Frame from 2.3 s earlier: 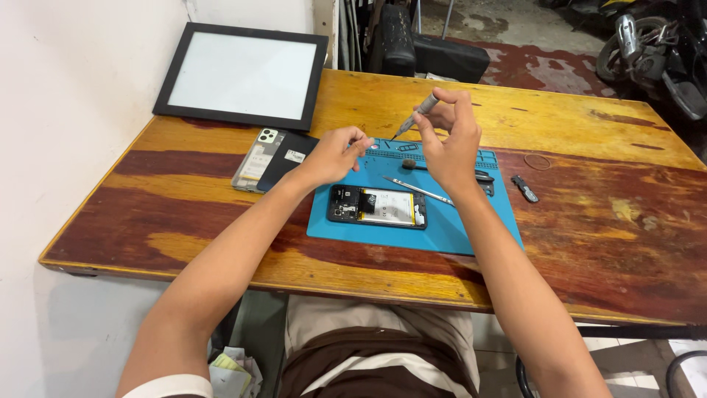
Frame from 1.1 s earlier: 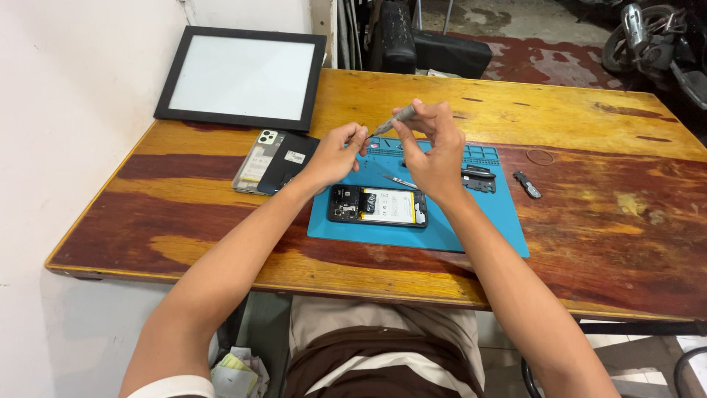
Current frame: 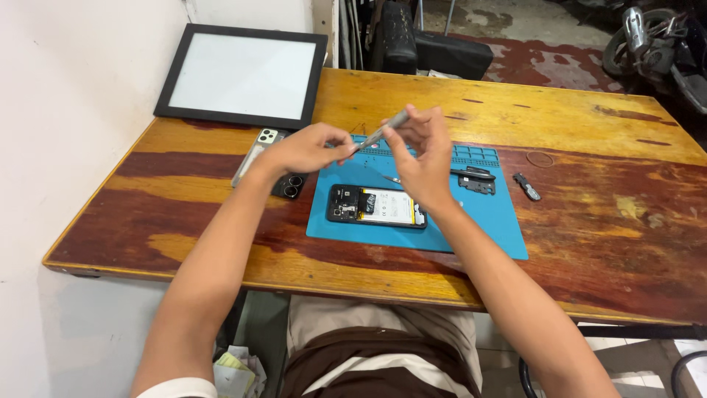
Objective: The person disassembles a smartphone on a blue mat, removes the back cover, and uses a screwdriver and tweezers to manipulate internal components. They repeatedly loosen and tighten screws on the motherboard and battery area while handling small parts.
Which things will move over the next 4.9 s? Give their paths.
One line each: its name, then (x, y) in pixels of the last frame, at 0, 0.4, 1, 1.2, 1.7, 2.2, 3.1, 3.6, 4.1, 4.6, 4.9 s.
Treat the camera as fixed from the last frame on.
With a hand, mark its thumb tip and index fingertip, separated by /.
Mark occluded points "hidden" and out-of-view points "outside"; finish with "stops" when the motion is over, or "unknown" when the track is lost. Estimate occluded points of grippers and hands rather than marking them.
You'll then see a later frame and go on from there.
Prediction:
gray precision screwdriver: (382, 132) (352, 160) (369, 145) (377, 135) (384, 126) (383, 128) (380, 130) (348, 163) (340, 173) (338, 176) (328, 184)
left hand: (354, 152)/(346, 164) (343, 162)/(328, 197) (337, 186)/(334, 186) (340, 170)/(339, 173) (347, 140)/(336, 156) (347, 137)/(337, 158) (347, 141)/(339, 155) (338, 151)/(324, 201) (342, 156)/(327, 209) (340, 155)/(322, 208) (329, 126)/(324, 159)
right hand: (388, 132)/(406, 121) (354, 159)/(364, 139) (373, 144)/(388, 126) (382, 136)/(401, 118) (391, 130)/(413, 121) (388, 132)/(411, 122) (387, 133)/(408, 124) (349, 164)/(357, 140) (340, 176)/(343, 150) (337, 179)/(338, 154) (336, 179)/(328, 159)

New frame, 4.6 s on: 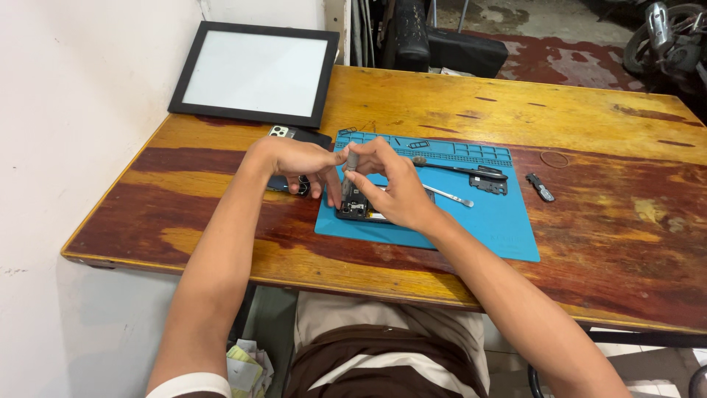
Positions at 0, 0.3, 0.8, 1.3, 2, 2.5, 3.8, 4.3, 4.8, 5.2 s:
gray precision screwdriver: (350, 174) (340, 181) (346, 177) (343, 182) (350, 179) (431, 115) (405, 120) (402, 124) (357, 154) (352, 157)
left hand: (352, 152)/(334, 205) (341, 123)/(336, 156) (354, 159)/(367, 149) (371, 161)/(363, 163) (375, 163)/(370, 162) (375, 137)/(371, 141) (374, 125)/(374, 147) (372, 145)/(368, 158) (337, 174)/(341, 182) (337, 177)/(339, 183)
right hand: (349, 177)/(350, 152) (348, 177)/(340, 156) (381, 159)/(352, 162) (362, 170)/(356, 171) (350, 185)/(360, 162) (434, 109)/(459, 93) (412, 118)/(433, 111) (405, 122)/(424, 109) (360, 150)/(365, 127) (352, 156)/(355, 132)

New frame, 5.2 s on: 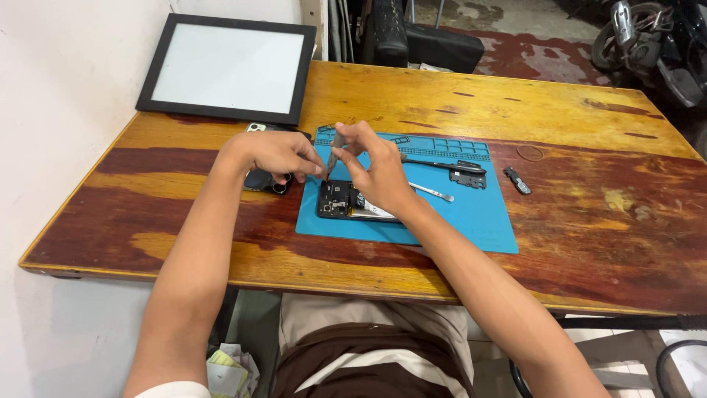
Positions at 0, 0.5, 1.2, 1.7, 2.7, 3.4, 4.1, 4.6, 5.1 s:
gray precision screwdriver: (335, 154) (329, 153) (327, 156) (330, 157) (340, 158) (385, 119) (393, 110) (392, 112) (375, 137)
left hand: (321, 174)/(323, 181) (317, 149)/(324, 154) (351, 155)/(349, 149) (358, 156)/(352, 150) (333, 106)/(330, 131) (337, 99)/(341, 126) (354, 111)/(351, 132) (355, 113)/(352, 134) (353, 127)/(350, 171)
right hand: (335, 153)/(338, 129) (337, 149)/(328, 133) (333, 149)/(323, 138) (326, 162)/(326, 138) (336, 158)/(350, 141) (385, 119)/(406, 106) (398, 111)/(424, 99) (396, 112)/(421, 99) (376, 131)/(391, 109)

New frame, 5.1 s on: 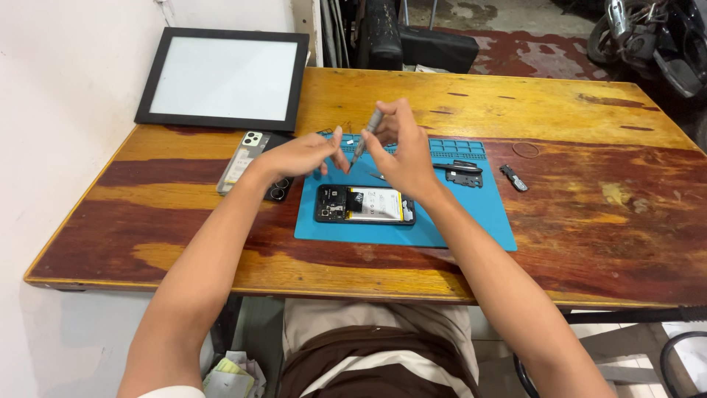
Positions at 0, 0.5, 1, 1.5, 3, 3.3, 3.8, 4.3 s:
gray precision screwdriver: (365, 138) (350, 149) (346, 152) (342, 155) (362, 137) (367, 133) stops
left hand: (343, 130)/(344, 174) (343, 131)/(340, 186) (342, 131)/(338, 185) (330, 125)/(330, 140) (345, 187)/(344, 182) (347, 173)/(342, 173) (343, 198)/(348, 174) (345, 197)/(349, 186)
right hand: (365, 133)/(379, 110) (347, 148)/(353, 120) (343, 152)/(346, 125) (346, 149)/(344, 130) (360, 138)/(371, 111) (365, 135)/(376, 107) stops

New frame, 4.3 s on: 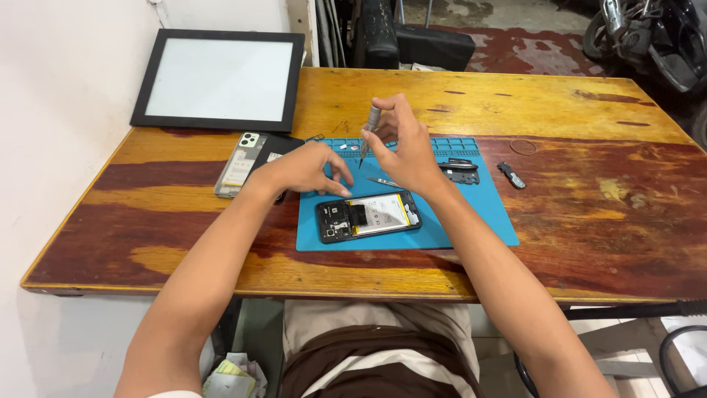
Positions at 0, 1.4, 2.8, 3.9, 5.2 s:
gray precision screwdriver: (369, 133) (375, 120) (366, 132) (342, 165) (342, 174)
left hand: (344, 198)/(347, 187) (358, 139)/(358, 160) (340, 152)/(337, 166) (336, 170)/(324, 169) (324, 220)/(330, 191)
right hand: (365, 132)/(376, 103) (373, 120)/(391, 95) (362, 129)/(376, 101) (337, 165)/(339, 137) (344, 162)/(349, 160)

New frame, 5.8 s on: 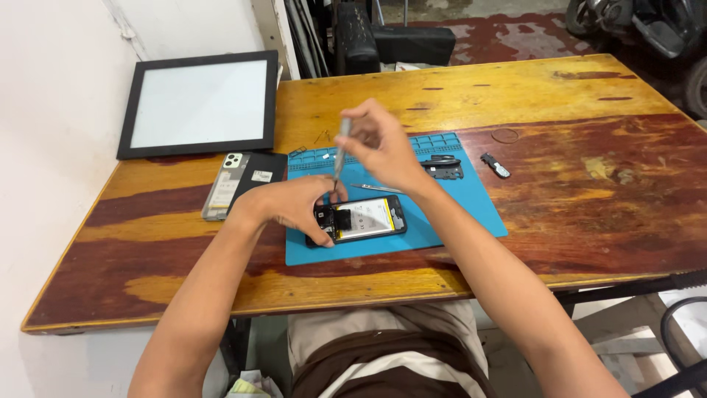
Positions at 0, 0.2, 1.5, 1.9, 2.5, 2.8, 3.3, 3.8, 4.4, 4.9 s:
gray precision screwdriver: (341, 150) (377, 120) (376, 115) (363, 113) (356, 119) (356, 120) (375, 144) (370, 162) (375, 164) (380, 175)
left hand: (328, 248)/(342, 203) (333, 195)/(331, 175) (327, 135)/(329, 148) (328, 134)/(333, 151) (323, 133)/(330, 151) (325, 135)/(331, 154) (364, 169)/(377, 186) (377, 190)/(384, 204) stops
right hand: (340, 140)/(346, 120) (376, 112)/(383, 93) (375, 105)/(387, 84) (369, 107)/(388, 89) (362, 113)/(380, 98) (361, 114)/(378, 97) (371, 131)/(374, 110) (363, 158)/(363, 140) (366, 161)/(368, 140) (377, 172)/(377, 153)

